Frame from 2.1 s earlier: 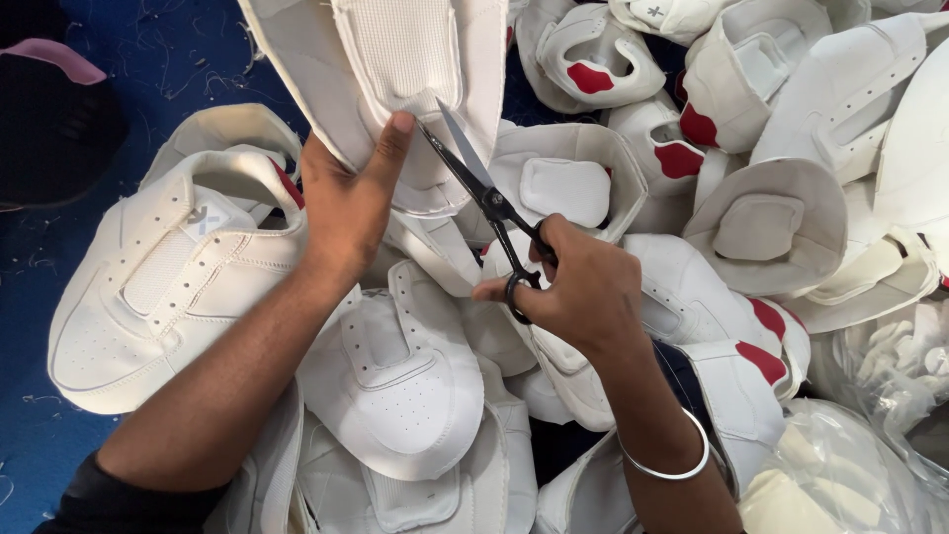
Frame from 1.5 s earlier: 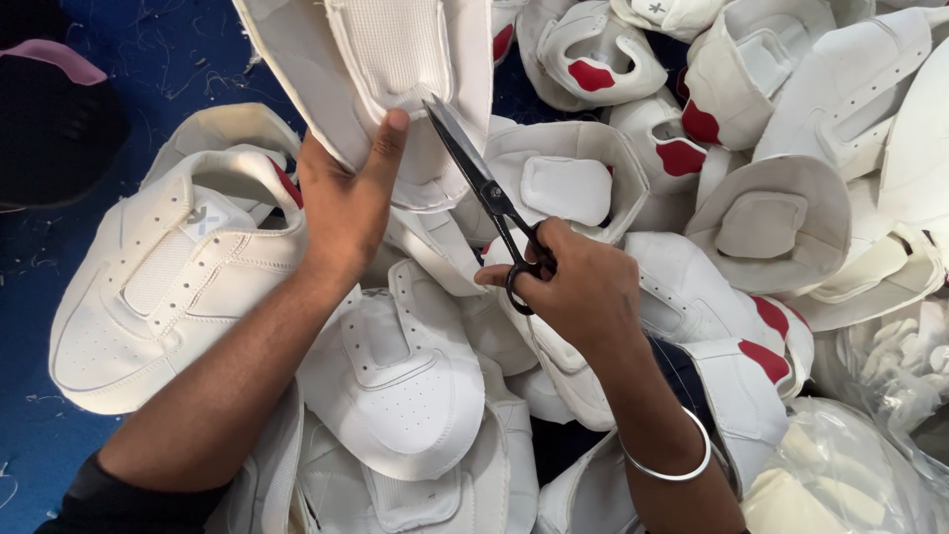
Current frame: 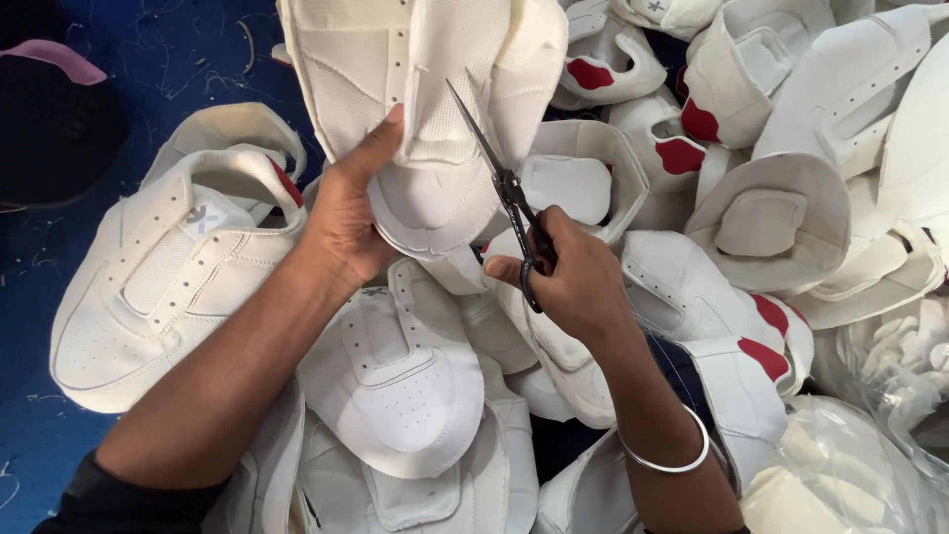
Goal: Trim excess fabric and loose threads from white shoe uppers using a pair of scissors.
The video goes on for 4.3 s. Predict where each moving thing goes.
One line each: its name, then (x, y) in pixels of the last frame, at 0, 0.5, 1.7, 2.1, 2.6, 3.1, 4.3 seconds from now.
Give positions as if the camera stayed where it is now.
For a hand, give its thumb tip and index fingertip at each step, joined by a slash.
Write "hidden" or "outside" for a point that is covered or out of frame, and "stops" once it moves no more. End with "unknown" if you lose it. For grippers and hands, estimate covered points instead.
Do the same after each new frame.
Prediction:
black-handled scissors: (509, 188) (517, 182) (520, 171) (563, 166) (596, 152) (573, 170) (381, 172)
white shoe upper with red heel: (430, 101) (427, 109) (459, 126) (454, 122) (467, 118) (490, 69) (467, 124)
left hand: (394, 115)/(430, 122) (413, 126)/(437, 140) (436, 143)/(449, 149) (435, 145)/(438, 134) (444, 151)/(428, 135) (457, 156)/(432, 144) (435, 207)/(429, 184)
right hand: (482, 268)/(549, 259) (490, 244)/(568, 231) (505, 227)/(574, 232) (541, 219)/(573, 242) (559, 236)/(575, 249) (513, 247)/(591, 226) (653, 256)/(661, 221)

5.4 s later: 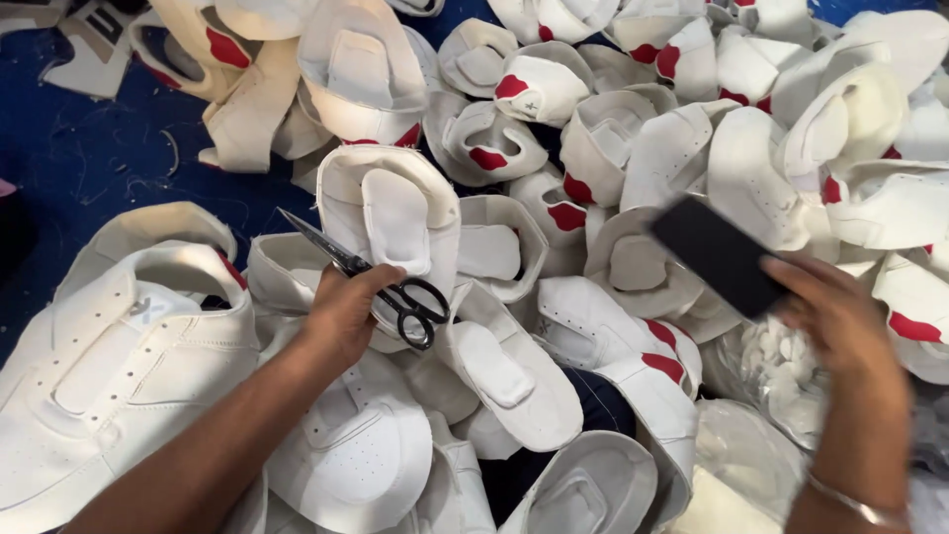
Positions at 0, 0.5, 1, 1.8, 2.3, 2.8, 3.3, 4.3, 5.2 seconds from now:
black-handled scissors: (360, 270) (365, 269) (360, 269) (434, 264) (557, 198) (605, 211) (586, 200) (571, 213) (473, 226)
white shoe upper with red heel: (390, 234) (398, 235) (392, 230) (411, 200) (441, 295) (440, 245) (424, 256) (400, 199) (340, 158)
black smartphone: (719, 255) (492, 65) (453, 86) hidden hidden hidden hidden hidden hidden
left hand: (398, 274)/(385, 254) (403, 273)/(388, 250) (398, 269)/(386, 244) (402, 248)/(397, 227) (388, 256)/(390, 214) (336, 205)/(385, 216) (379, 216)/(361, 195) (368, 221)/(366, 195) (343, 222)/(334, 179)
right hand: (774, 269)/(766, 265) (526, 81)/(529, 86) (489, 140)/(485, 136) (446, 303)/(434, 295) (561, 235)/(507, 235) (521, 243)/(537, 228) (503, 252)/(521, 234) (528, 220)/(497, 221) (468, 270)/(498, 273)

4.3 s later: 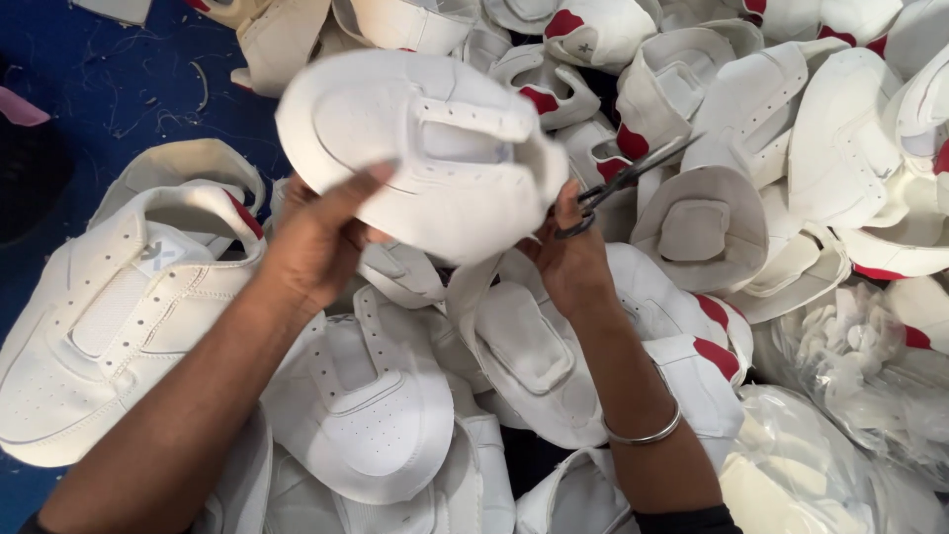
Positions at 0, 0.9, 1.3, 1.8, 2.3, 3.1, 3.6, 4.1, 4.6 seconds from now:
black-handled scissors: (623, 179) (507, 187) (473, 206) (465, 214) (457, 214) (625, 186) (632, 187) (591, 143) (775, 179)
white shoe upper with red heel: (426, 151) (358, 98) (359, 100) (365, 107) (381, 118) (479, 158) (477, 189) (515, 259) hidden
left hand: (384, 174)/(387, 145) (358, 174)/(353, 124) (365, 180)/(352, 126) (367, 178)/(354, 122) (383, 165)/(366, 130) (440, 204)/(413, 169) (418, 187)/(361, 130) (313, 147)/(317, 145) (445, 246)/(439, 211)
right hand: (570, 185)/(535, 183) (497, 238)/(531, 243) (483, 250)/(519, 250) (455, 273)/(516, 267) (457, 265)/(508, 267) (521, 224)/(520, 200) (526, 219)/(529, 199) (680, 191)/(636, 154) (730, 176)/(705, 162)

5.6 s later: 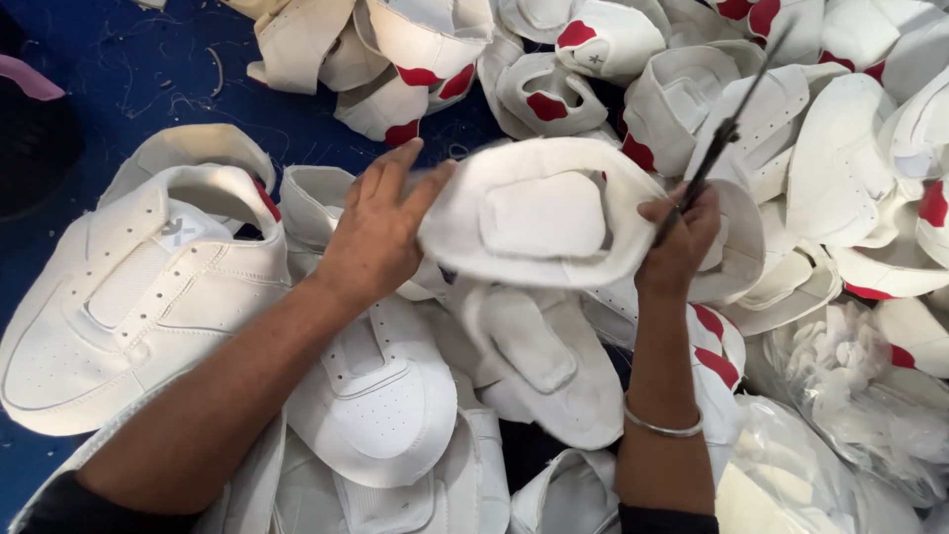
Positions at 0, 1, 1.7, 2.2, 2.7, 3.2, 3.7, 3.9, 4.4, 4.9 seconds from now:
black-handled scissors: (725, 133) (480, 217) (456, 253) (449, 252) (479, 209) (485, 205) (623, 180) (649, 183) (496, 197) (506, 190)
white shoe upper with red heel: (543, 214) (342, 66) (404, 69) (425, 32) (390, 34) (475, 44) (526, 138) (526, 133) (392, 70) (398, 73)
left hand: (420, 245)/(450, 167) (353, 124)/(361, 126) (379, 142)/(380, 154) (381, 135)/(388, 144) (362, 118)/(371, 116) (402, 154)/(400, 157) (442, 221)/(441, 167) (449, 220)/(456, 171) (396, 157)/(394, 112) (380, 150)/(384, 105)
right hand: (652, 207)/(672, 198) (476, 270)/(515, 273) (481, 314)/(518, 296) (491, 299)/(507, 292) (469, 273)/(527, 255) (499, 255)/(524, 255) (551, 217)/(540, 212) (544, 220)/(562, 211) (486, 248)/(525, 248) (507, 230)/(551, 226)

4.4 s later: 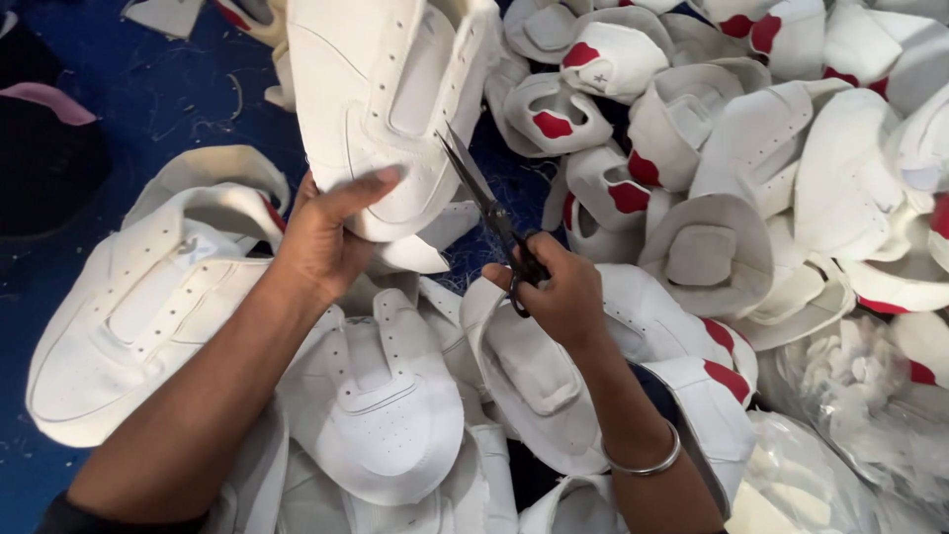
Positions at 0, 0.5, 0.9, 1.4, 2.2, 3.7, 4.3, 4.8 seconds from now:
black-handled scissors: (497, 218) (507, 211) (508, 213) (508, 213) (514, 210) (548, 193) (514, 200) (548, 198)
white shoe upper with red heel: (389, 101) (395, 104) (414, 115) (406, 109) (417, 123) (372, 99) (385, 100) (376, 92)
left hand: (395, 183)/(394, 138) (379, 177)/(385, 132) (384, 183)/(385, 140) (376, 153)/(382, 138) (382, 164)/(392, 140) (334, 167)/(339, 117) (323, 155)/(355, 122) (341, 157)/(352, 116)
right hand: (487, 269)/(527, 269) (508, 251)/(552, 246) (508, 253)/(557, 247) (511, 256)/(557, 247) (484, 272)/(543, 266) (521, 242)/(539, 266) (489, 258)/(533, 268) (531, 265)/(526, 268)

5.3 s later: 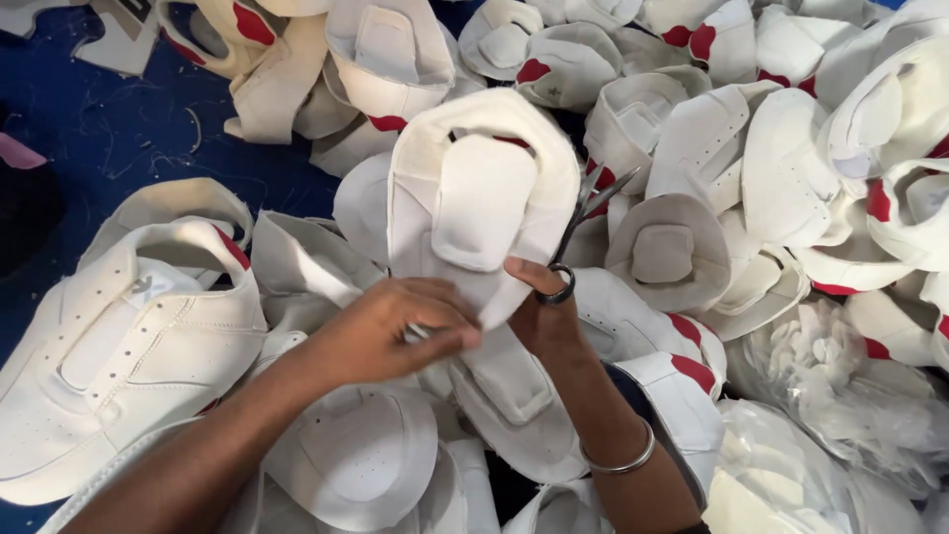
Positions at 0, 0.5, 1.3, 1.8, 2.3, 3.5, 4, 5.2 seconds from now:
black-handled scissors: (581, 205) (586, 217) (455, 244) (459, 246) (467, 235) (459, 239) (537, 198) (606, 214)
white shoe upper with red heel: (482, 205) (482, 203) (401, 163) (410, 171) (381, 157) (386, 157) (398, 155) (454, 234)
left hand: (468, 350)/(479, 332) (416, 246)/(418, 226) (346, 197)/(354, 189) (357, 204)/(363, 201) (335, 192)/(343, 181) (337, 192)/(342, 176) (334, 181)/(348, 176) (388, 237)/(393, 198)
right hand: (525, 263)/(495, 233) (504, 288)/(494, 281) (480, 276)/(499, 267) (488, 262)/(509, 262) (463, 281)/(518, 286) (490, 270)/(514, 281) (521, 245)/(515, 266) (576, 235)/(559, 223)

